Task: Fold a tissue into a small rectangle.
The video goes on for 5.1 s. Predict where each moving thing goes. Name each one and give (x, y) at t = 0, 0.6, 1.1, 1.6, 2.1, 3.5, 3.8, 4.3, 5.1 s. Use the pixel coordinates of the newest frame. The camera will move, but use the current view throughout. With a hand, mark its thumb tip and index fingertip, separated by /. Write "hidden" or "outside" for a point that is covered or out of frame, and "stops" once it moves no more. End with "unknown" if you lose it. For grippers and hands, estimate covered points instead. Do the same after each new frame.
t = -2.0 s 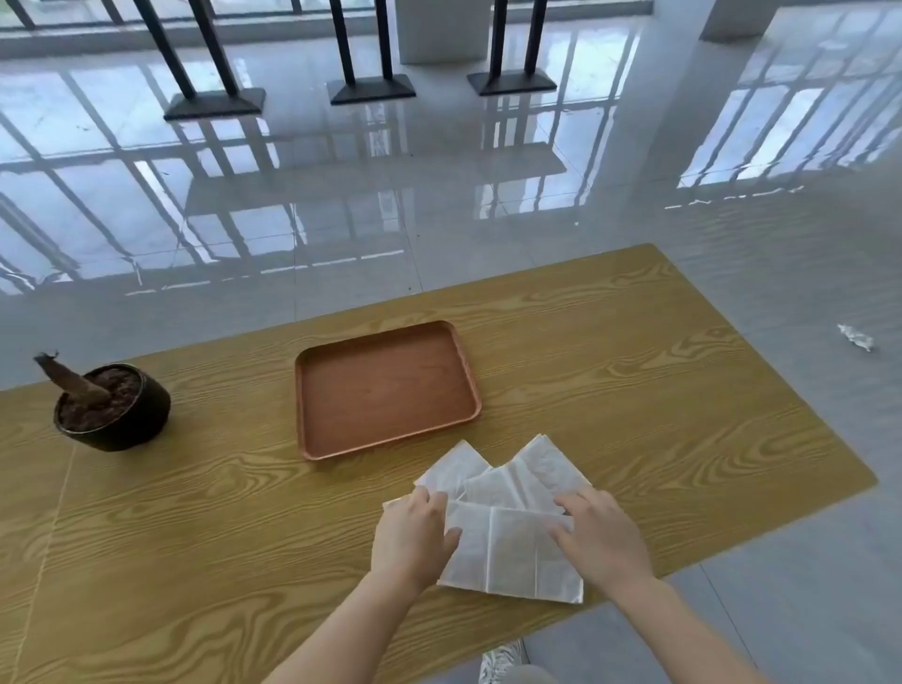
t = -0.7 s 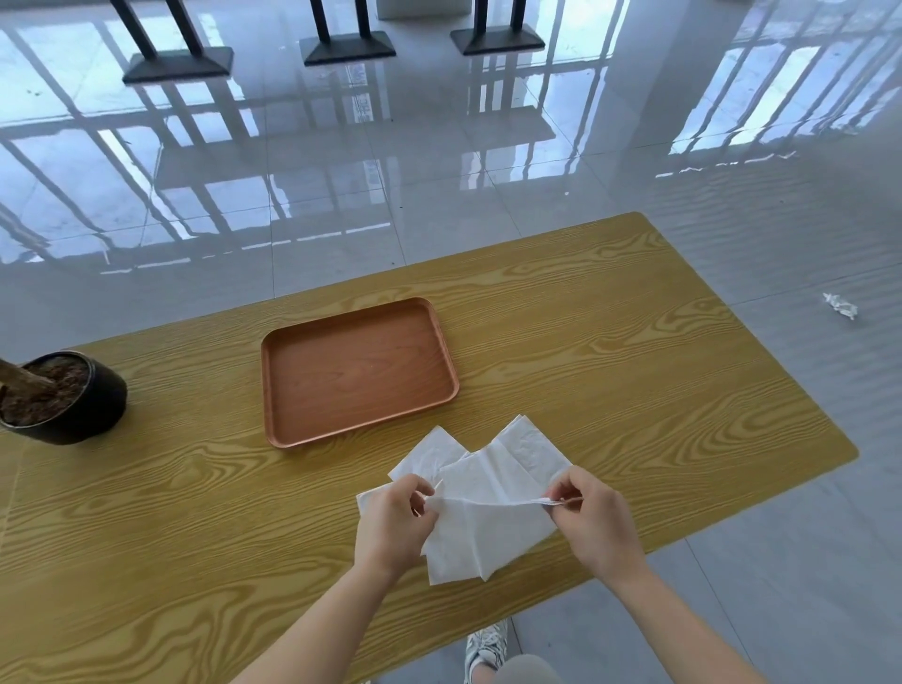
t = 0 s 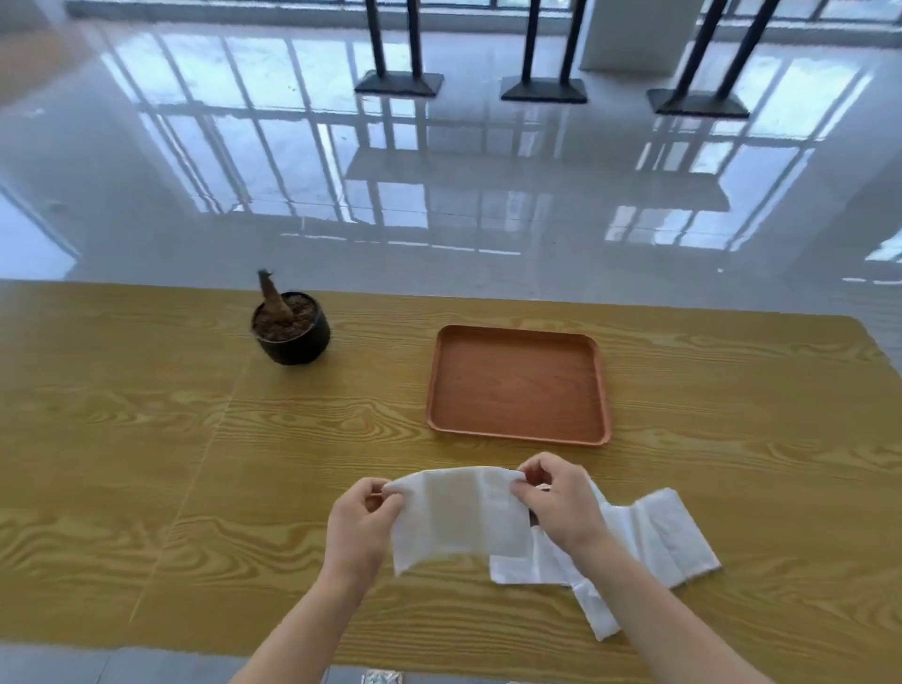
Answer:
white paper tissue: (459, 513) (391, 509) (401, 510) (381, 508) (401, 504) (404, 505) (401, 508) (399, 517) (400, 521)
left hand: (396, 500)/(403, 499) (327, 491)/(313, 473) (381, 571)/(383, 536) (354, 584)/(363, 538) (378, 578)/(380, 533) (371, 486)/(373, 476) (373, 480)/(381, 478) (365, 509)/(368, 505) (375, 570)/(382, 542)
right hand: (515, 486)/(520, 487) (443, 483)/(446, 476) (451, 503)/(465, 466) (432, 496)/(416, 489) (439, 552)/(431, 533) (427, 468)/(419, 444) (430, 466)/(427, 462) (436, 487)/(429, 488) (429, 506)/(424, 506)

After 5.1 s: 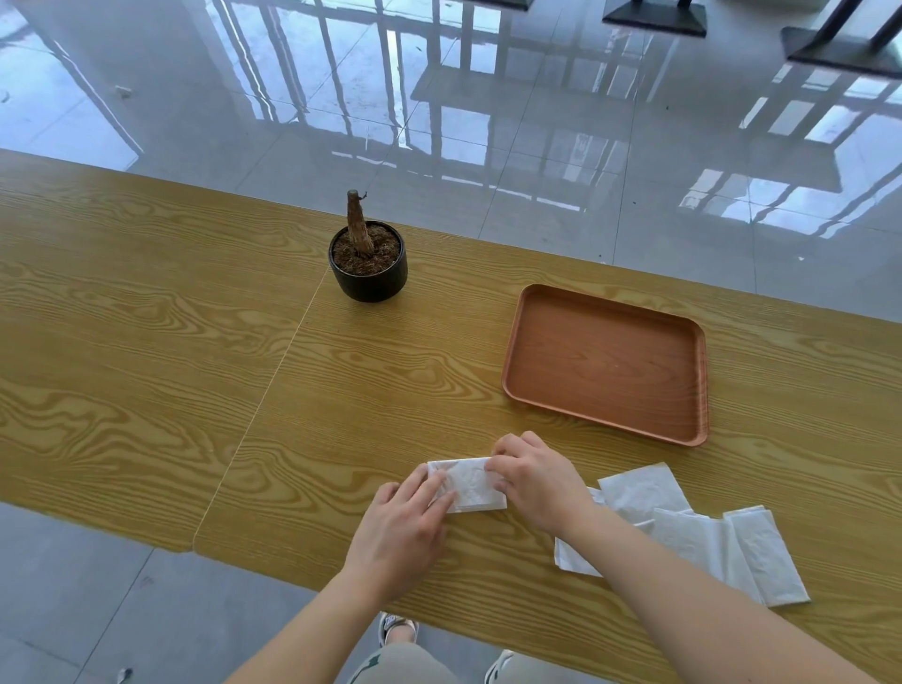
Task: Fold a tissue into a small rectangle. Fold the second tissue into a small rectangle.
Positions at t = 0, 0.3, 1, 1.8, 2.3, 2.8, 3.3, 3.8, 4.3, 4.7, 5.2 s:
white paper tissue: (467, 485) (466, 485) (478, 500) (479, 488) (469, 481) (470, 439) (448, 407) stops
left hand: (438, 531)/(445, 502) (428, 529)/(432, 505) (444, 541)/(441, 525) (469, 519)/(463, 530) (462, 498)/(447, 510) (456, 459)/(454, 464) (434, 421)/(431, 425) (428, 424)/(420, 417) (488, 458)/(484, 441) (617, 517)/(613, 500) (683, 534)/(662, 506)
right hand: (498, 476)/(492, 474) (504, 483)/(499, 478) (510, 517)/(509, 500) (494, 516)/(503, 517) (487, 497)/(490, 507) (487, 459)/(490, 470) (465, 422)/(466, 435) (462, 435)/(471, 438) (528, 460)/(532, 466) (707, 549)/(709, 550) (769, 558)/(802, 543)

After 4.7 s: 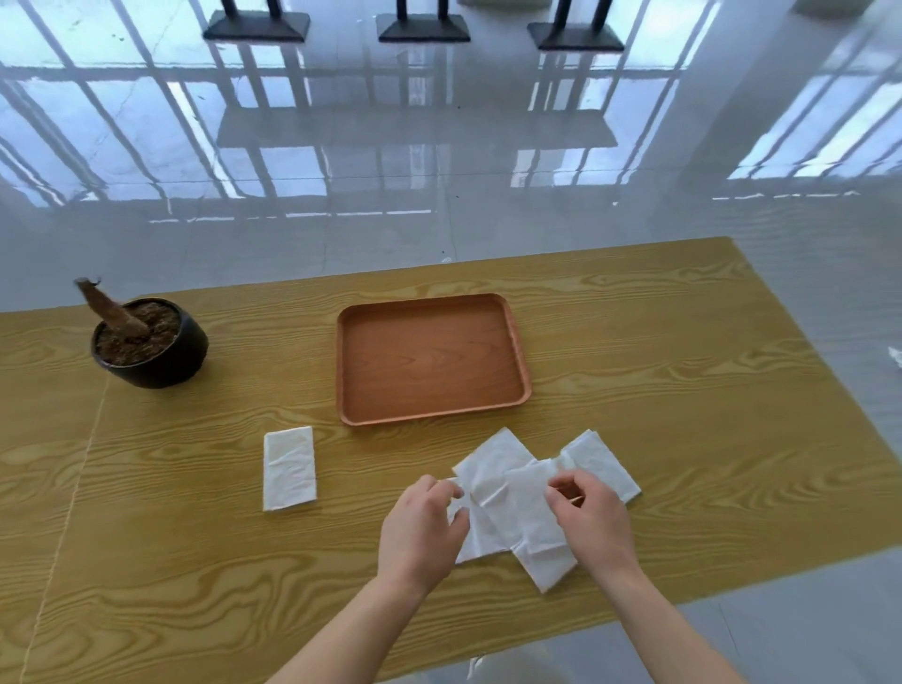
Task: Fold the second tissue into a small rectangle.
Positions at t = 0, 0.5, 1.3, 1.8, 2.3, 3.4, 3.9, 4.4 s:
white paper tissue: (561, 482) (562, 493) (578, 470) (423, 516) (342, 558) (330, 567) (337, 564) (351, 575)
left hand: (466, 499)/(462, 484) (532, 485)/(511, 467) (514, 475)/(511, 475) (353, 518)/(358, 506) (270, 547)/(269, 536) (311, 621)/(299, 591) (332, 631)/(333, 600) (332, 642)/(333, 617)
right hand: (547, 491)/(546, 492) (604, 472)/(625, 448) (617, 474)/(633, 482) (478, 500)/(480, 499) (398, 548)/(405, 548) (384, 561)/(363, 549) (393, 596)/(374, 574) (404, 616)/(389, 604)

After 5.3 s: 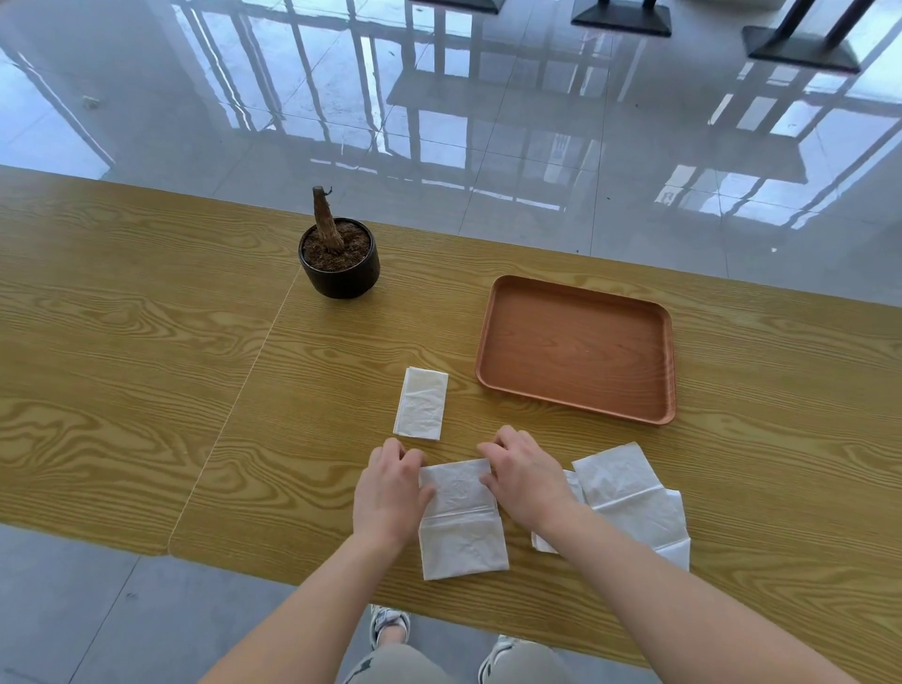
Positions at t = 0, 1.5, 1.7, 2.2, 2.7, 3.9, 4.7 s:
white paper tissue: (462, 518) (459, 539) (461, 539) (460, 540) (463, 535) (464, 540) (451, 450)
left hand: (436, 479)/(425, 462) (426, 567)/(433, 563) (434, 580)/(428, 583) (466, 609)/(446, 534) (458, 620)/(439, 541) (428, 587)/(428, 560) (442, 488)/(443, 492)
right hand: (482, 469)/(483, 453) (496, 535)/(486, 533) (495, 554)/(483, 536) (467, 593)/(469, 523) (479, 586)/(488, 519) (499, 519)/(485, 518) (468, 467)/(470, 479)

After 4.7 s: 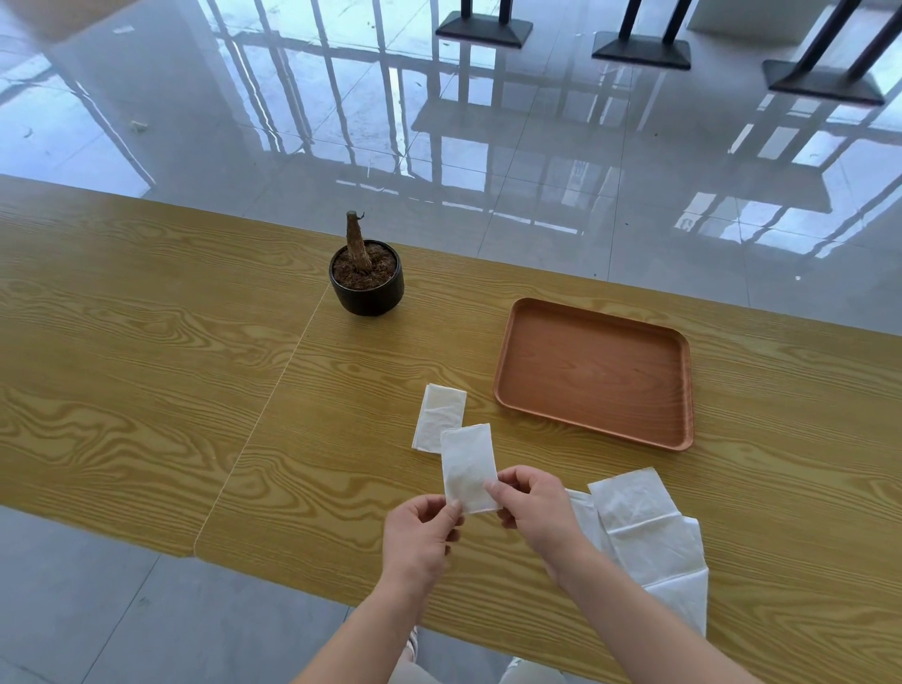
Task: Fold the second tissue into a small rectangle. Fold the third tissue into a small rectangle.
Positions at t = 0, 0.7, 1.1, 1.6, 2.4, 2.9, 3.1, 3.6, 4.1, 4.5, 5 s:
white paper tissue: (469, 467) (443, 416) stops
white paper tissue: (655, 547) (655, 547) (655, 547) (655, 547) (655, 547) (655, 547) (655, 547) (657, 553) (666, 552) (624, 524) (480, 518)
left hand: (459, 503)/(460, 508) (429, 431)/(428, 435) (427, 431)/(427, 435) (423, 432)/(419, 432) (442, 439)/(439, 422) (545, 513)/(545, 496) (596, 512)/(592, 491) (633, 509)/(616, 481) (640, 492)/(637, 494) (572, 478)/(567, 481) (422, 511)/(417, 512)
right hand: (485, 484)/(487, 496) (456, 430)/(460, 438) (454, 430)/(459, 435) (456, 428)/(461, 432) (483, 438)/(482, 439) (611, 528)/(607, 525) (673, 556)/(670, 543) (678, 579)/(707, 563) (700, 573)/(713, 580) (643, 561)/(650, 546) (534, 494)/(540, 491)

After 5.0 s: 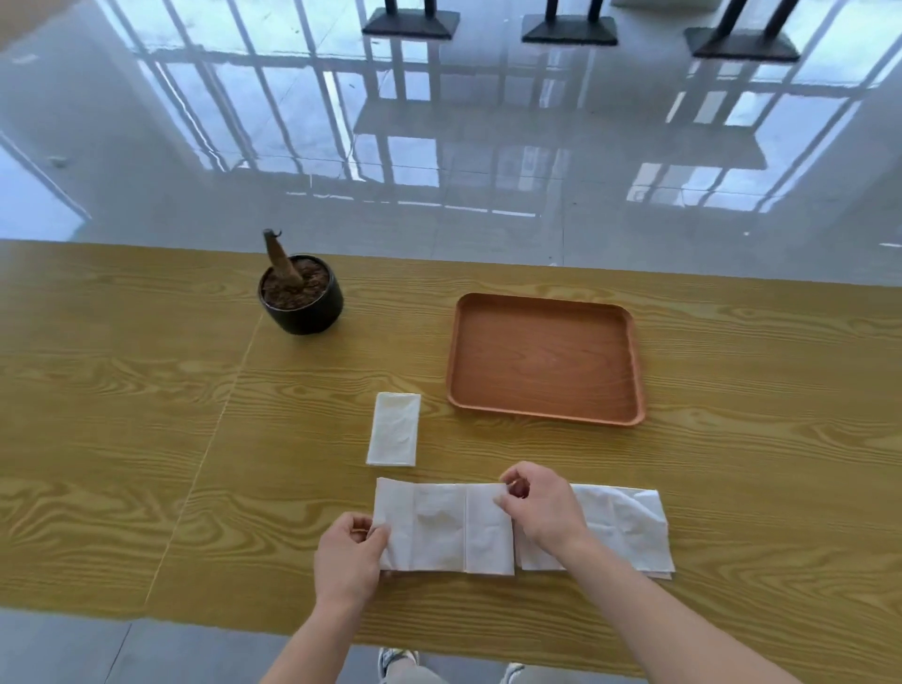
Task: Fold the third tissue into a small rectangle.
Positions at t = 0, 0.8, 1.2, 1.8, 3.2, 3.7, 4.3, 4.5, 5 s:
white paper tissue: (444, 526) (440, 528) (441, 529) (482, 531) (463, 534) (462, 533) (471, 536) stops
left hand: (385, 529)/(379, 531) (383, 521)/(379, 526) (382, 523)/(379, 524) (417, 514)/(416, 504) (459, 556)/(458, 544) (469, 622)/(464, 600) (436, 516)/(424, 504) (441, 499)/(423, 489) (440, 500)/(425, 496)
right hand: (495, 493)/(500, 489) (533, 524)/(529, 494) (492, 498)/(501, 498) (552, 517)/(547, 486) (509, 522)/(506, 504) (507, 536)/(510, 530) (498, 504)/(496, 487) (488, 481)/(486, 463) (482, 479)/(483, 480)

